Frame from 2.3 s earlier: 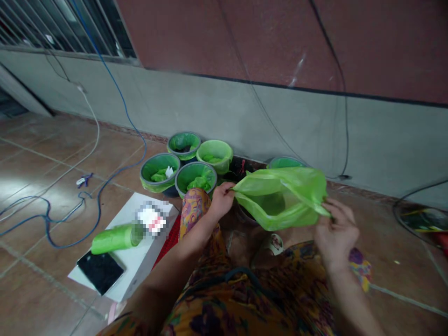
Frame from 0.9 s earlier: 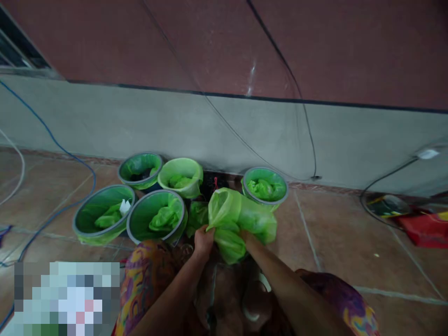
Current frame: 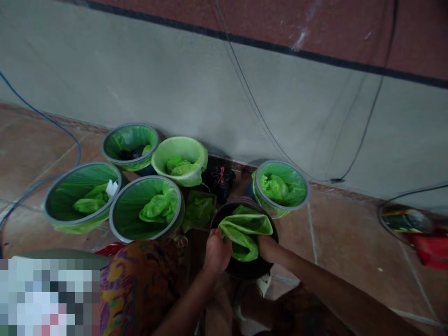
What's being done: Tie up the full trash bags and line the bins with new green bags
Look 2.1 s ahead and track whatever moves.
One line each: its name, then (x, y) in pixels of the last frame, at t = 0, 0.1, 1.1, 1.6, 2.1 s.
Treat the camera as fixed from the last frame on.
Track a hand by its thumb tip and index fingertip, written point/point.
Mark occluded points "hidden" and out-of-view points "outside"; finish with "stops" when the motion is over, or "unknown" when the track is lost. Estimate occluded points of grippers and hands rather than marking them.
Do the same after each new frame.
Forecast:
green plastic trash bag: (244, 231) (245, 233) (235, 243) (249, 239) (242, 231)
left hand: (226, 239)/(227, 234) (224, 241)/(226, 232) (222, 232)/(229, 222) (219, 227)/(227, 221) (219, 221)/(224, 212)
right hand: (252, 243)/(248, 242) (262, 246)/(257, 248) (251, 237)/(252, 225) unknown

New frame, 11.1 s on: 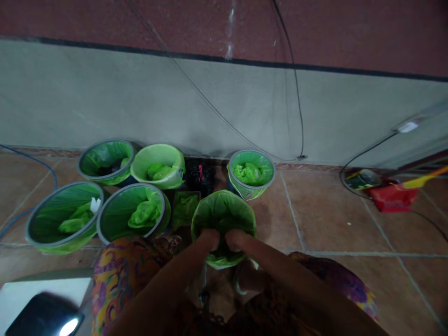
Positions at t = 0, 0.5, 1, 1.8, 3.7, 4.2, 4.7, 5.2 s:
left hand: (216, 248)/(218, 246) (201, 218)/(198, 212) (203, 221)/(202, 217) (204, 256)/(205, 257) (204, 203)/(204, 201) (208, 194)/(204, 188) (221, 197)/(220, 197) (211, 207)/(211, 192)

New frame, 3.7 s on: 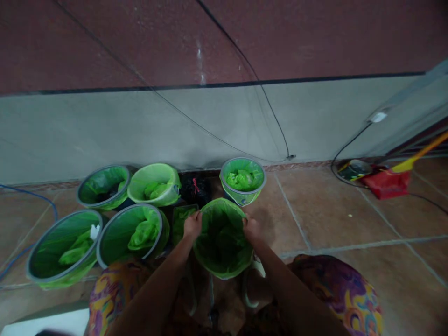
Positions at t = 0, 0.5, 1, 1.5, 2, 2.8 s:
left hand: (200, 215)/(201, 213) (202, 206)/(199, 200) (216, 206)/(216, 207) (208, 218)/(206, 203) (213, 206)/(216, 206) (214, 203)/(212, 199)
right hand: (244, 219)/(243, 217) (244, 200)/(244, 200) (228, 207)/(228, 206) (230, 211)/(230, 204) (224, 205)/(223, 205) (225, 203)/(223, 199)

